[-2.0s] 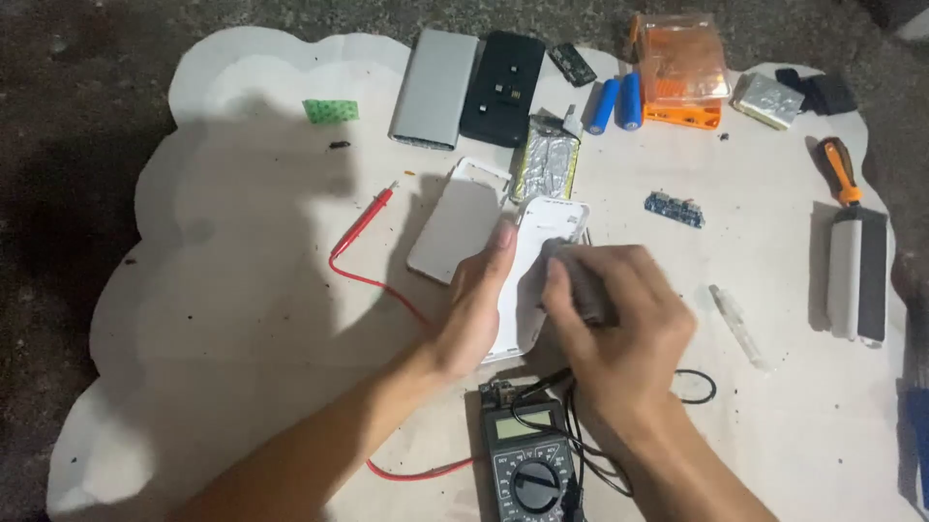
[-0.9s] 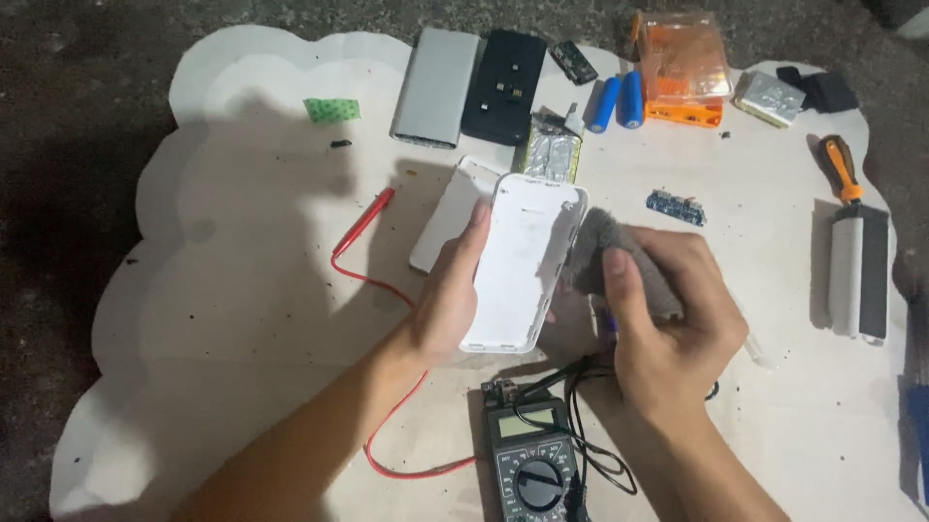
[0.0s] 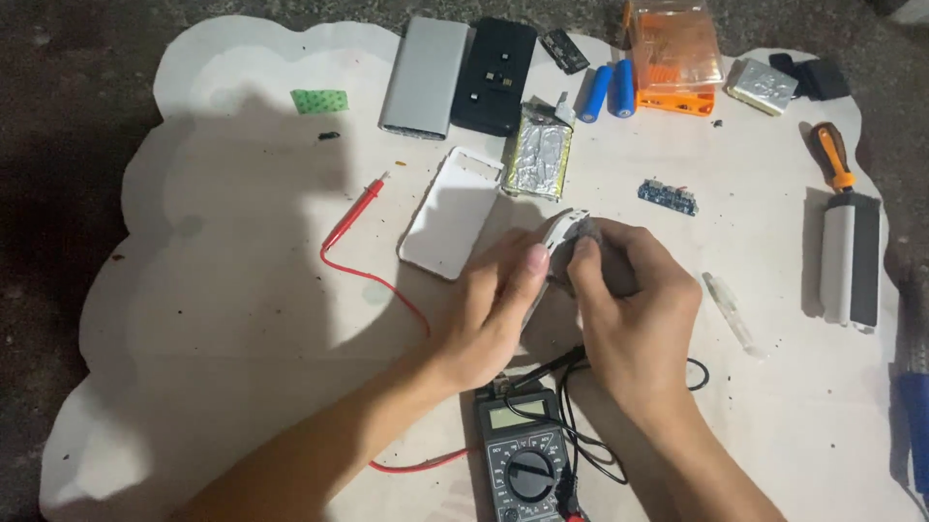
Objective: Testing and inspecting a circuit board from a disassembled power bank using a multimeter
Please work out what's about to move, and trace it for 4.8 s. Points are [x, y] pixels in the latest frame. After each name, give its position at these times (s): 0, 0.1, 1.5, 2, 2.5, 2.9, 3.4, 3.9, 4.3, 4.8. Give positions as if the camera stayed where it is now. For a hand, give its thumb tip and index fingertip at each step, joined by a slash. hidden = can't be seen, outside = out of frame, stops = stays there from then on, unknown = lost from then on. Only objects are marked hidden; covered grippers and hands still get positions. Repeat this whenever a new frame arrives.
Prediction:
white power bank case shell: [552, 254] [565, 247] [565, 229] [574, 239] [512, 257] [472, 216] [487, 220] [487, 228] [477, 214] [502, 233]
gray cleaning cloth: [598, 261] [607, 265] [599, 273] [615, 279] [590, 275] [488, 282] [483, 345] [560, 272] [477, 301] [597, 255]
left hand: [536, 253]/[572, 252] [545, 267]/[577, 217] [542, 252]/[588, 293] [556, 265]/[590, 218] [482, 192]/[563, 250] [407, 180]/[514, 188] [429, 196]/[526, 209] [431, 174]/[540, 214] [418, 184]/[518, 198] [459, 206]/[521, 181]
right hand: [588, 246]/[587, 233] [603, 245]/[590, 245] [582, 256]/[578, 244] [591, 266]/[597, 244] [590, 260]/[595, 244] [502, 305]/[493, 277] [467, 339]/[456, 316] [575, 275]/[587, 247] [468, 318]/[460, 304] [586, 248]/[581, 247]

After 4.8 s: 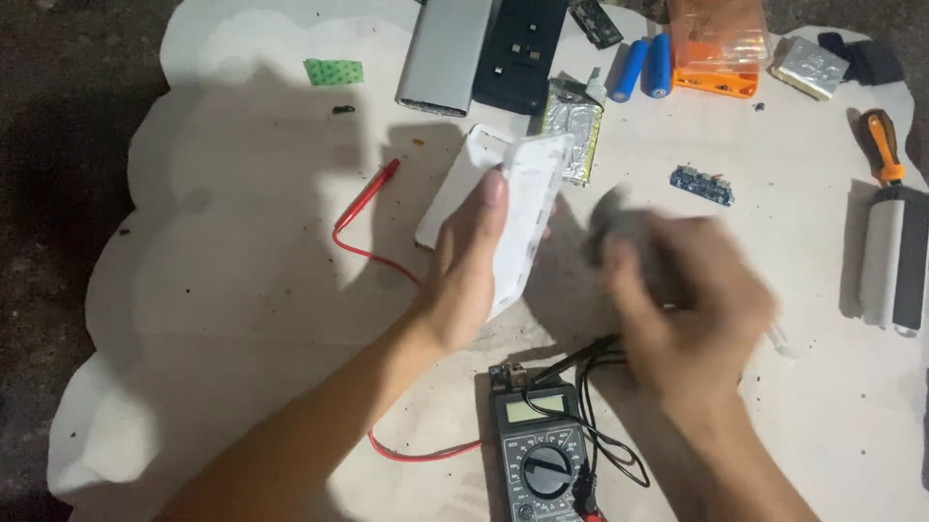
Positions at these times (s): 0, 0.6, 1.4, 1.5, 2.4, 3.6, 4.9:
white power bank case shell: [525, 218] [558, 216] [491, 204] [509, 209] [543, 244] [533, 245] [524, 280]
gray cleaning cloth: [630, 244] [541, 318] [560, 267] [568, 274] [596, 245] [845, 207] [820, 229]
left hand: [482, 188]/[546, 161] [528, 246]/[566, 173] [431, 155]/[513, 176] [457, 173]/[448, 224] [500, 199]/[579, 180] [575, 248]/[504, 112] [503, 213]/[469, 220]
right hand: [618, 236]/[612, 235] [529, 308]/[524, 280] [540, 273]/[528, 234] [536, 275]/[532, 248] [599, 229]/[609, 201] [853, 178]/[873, 170] [586, 177]/[595, 122]

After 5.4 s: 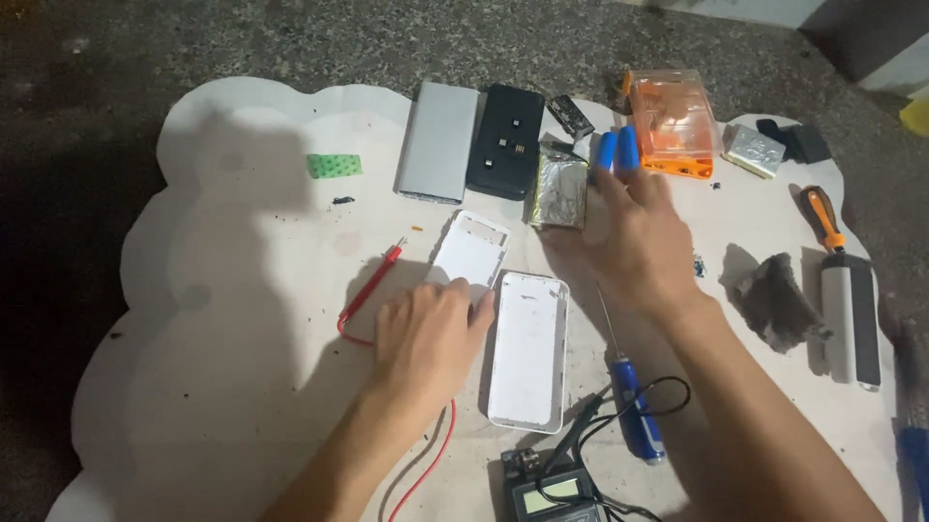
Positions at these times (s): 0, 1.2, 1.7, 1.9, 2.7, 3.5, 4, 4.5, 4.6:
blue circuit board with USB ports: [698, 267] [681, 263] [595, 336] [608, 357] [611, 351] [610, 353] [598, 360] [559, 331] [557, 330]
blue-handled screwdriver: [627, 389] [627, 389] [627, 389] [627, 389] [627, 389] [627, 389] [627, 389] [645, 321] [655, 329]
left hand: [489, 291]/[460, 322] [490, 292]/[460, 308] [583, 356]/[583, 308] [582, 353]/[587, 336] [577, 341]/[584, 327] [578, 340]/[582, 329] [580, 359]/[592, 331] [554, 323]/[560, 311] [552, 319]/[548, 308]
right hand: [553, 244]/[590, 177] [671, 268]/[675, 247] [594, 347]/[600, 316] [593, 369]/[602, 317] [607, 368]/[615, 336] [611, 355]/[615, 335] [601, 369]/[597, 345] [644, 339]/[618, 310] [651, 342]/[614, 306]

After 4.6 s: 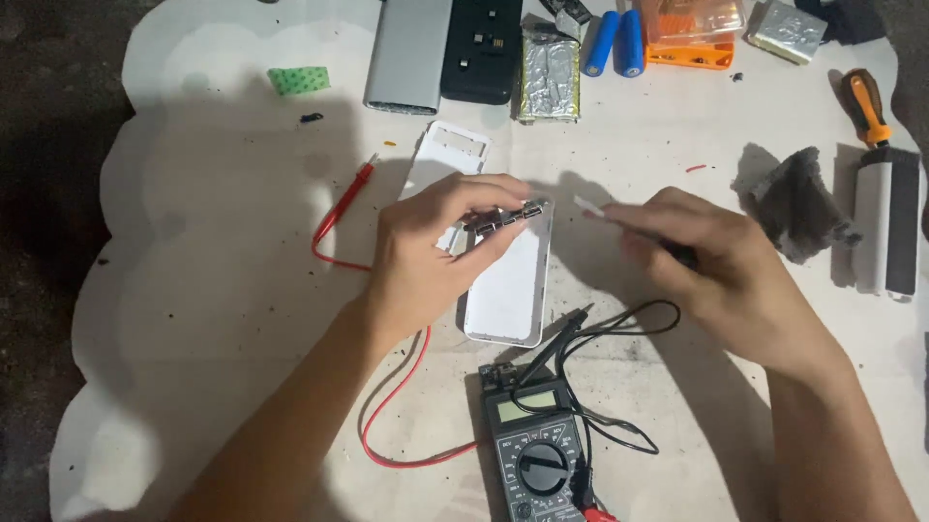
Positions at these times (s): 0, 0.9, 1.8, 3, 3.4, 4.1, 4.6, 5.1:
blue circuit board with USB ports: [508, 219] [525, 233] [516, 231] [516, 224] [518, 231] [517, 235] [514, 232] [518, 241]
blue-handled screwdriver: [646, 235] [585, 238] [585, 229] [577, 231] [577, 235] [578, 235] [579, 232] [587, 239]
left hand: [523, 222]/[513, 207] [520, 224]/[533, 220] [526, 232]/[531, 216] [523, 228]/[534, 212] [522, 232]/[536, 217] [524, 238]/[537, 220] [534, 238]/[537, 219] [523, 239]/[541, 225]
right hand: [640, 248]/[600, 213] [614, 248]/[592, 228] [624, 234]/[589, 211] [613, 241]/[591, 219] [609, 244]/[587, 224] [607, 244]/[579, 230] [603, 241]/[584, 225] [615, 237]/[583, 223]

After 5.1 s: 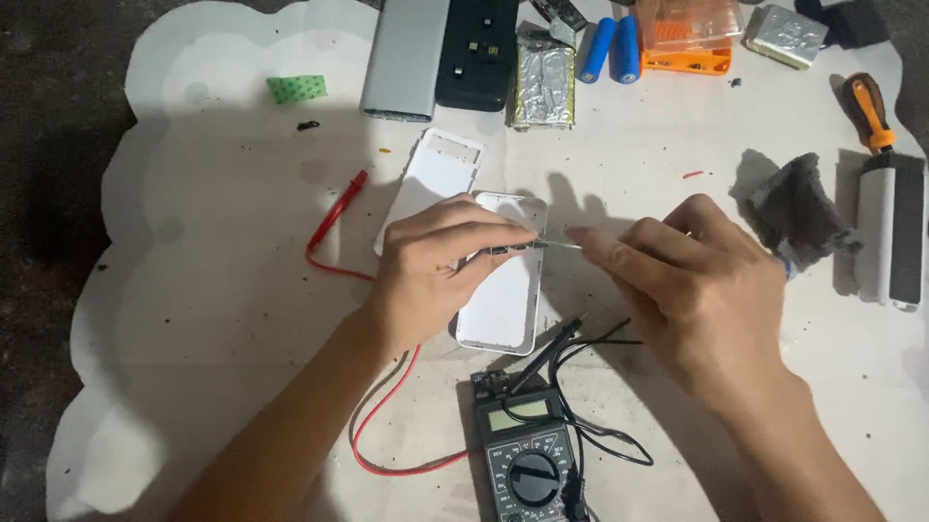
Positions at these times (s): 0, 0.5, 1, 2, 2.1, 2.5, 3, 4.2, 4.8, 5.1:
blue circuit board with USB ports: [508, 248] [506, 243] [506, 237] [517, 237] [519, 238] [523, 226] stops
left hand: [514, 245]/[529, 231] [509, 239]/[524, 225] [515, 238]/[517, 226] [506, 230]/[522, 226] [508, 232]/[522, 227] [521, 232]/[517, 234] stops
right hand: [606, 243]/[573, 229] [592, 250]/[577, 237] [602, 256]/[576, 224] [590, 282]/[573, 242] [592, 283]/[570, 240] [586, 283]/[568, 254] [577, 282]/[556, 249] [573, 281]/[555, 246] [572, 282]/[554, 242] [569, 285]/[549, 241]

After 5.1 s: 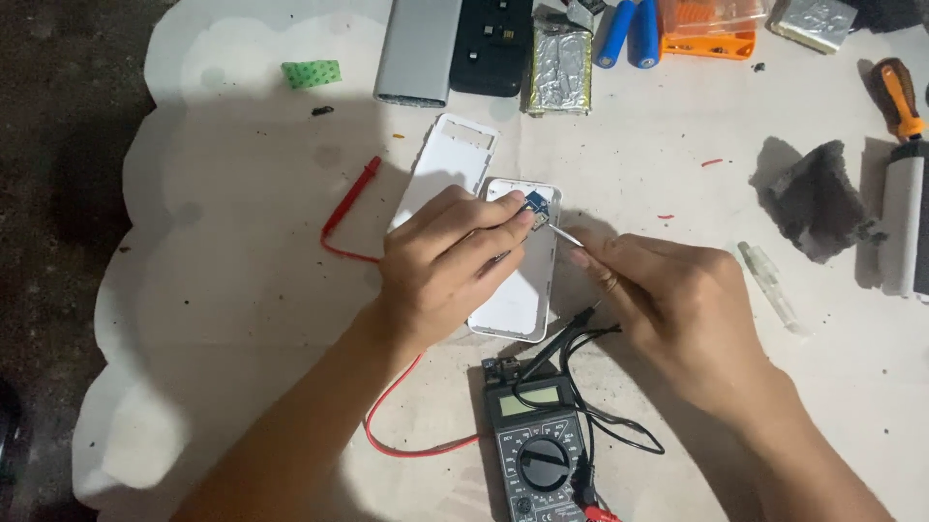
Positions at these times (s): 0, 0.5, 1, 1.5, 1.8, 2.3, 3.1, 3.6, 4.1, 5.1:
blue circuit board with USB ports: [534, 207] [534, 208] [533, 207] [535, 208] [510, 215] [517, 222] [534, 208] [537, 209] [513, 210] [528, 228]
blue-handled screwdriver: [576, 242] [575, 241] [577, 243] [575, 241] [585, 231] [581, 237] [576, 239] [579, 235] [591, 230] [571, 254]
left hand: [532, 219]/[525, 220] [531, 220]/[522, 216] [530, 221]/[523, 219] [532, 220]/[525, 218] [526, 215]/[514, 208] [534, 226]/[524, 217] [534, 218]/[527, 218] [535, 220]/[532, 219] [526, 212]/[520, 200] [537, 226]/[550, 213]
right hand: [584, 270]/[564, 226] [583, 269]/[562, 226] [583, 268]/[565, 221] [583, 267]/[564, 232] [596, 256]/[579, 218] [594, 260]/[574, 224] [586, 262]/[568, 221] [586, 260]/[570, 222] [597, 250]/[580, 217] [580, 264]/[605, 305]

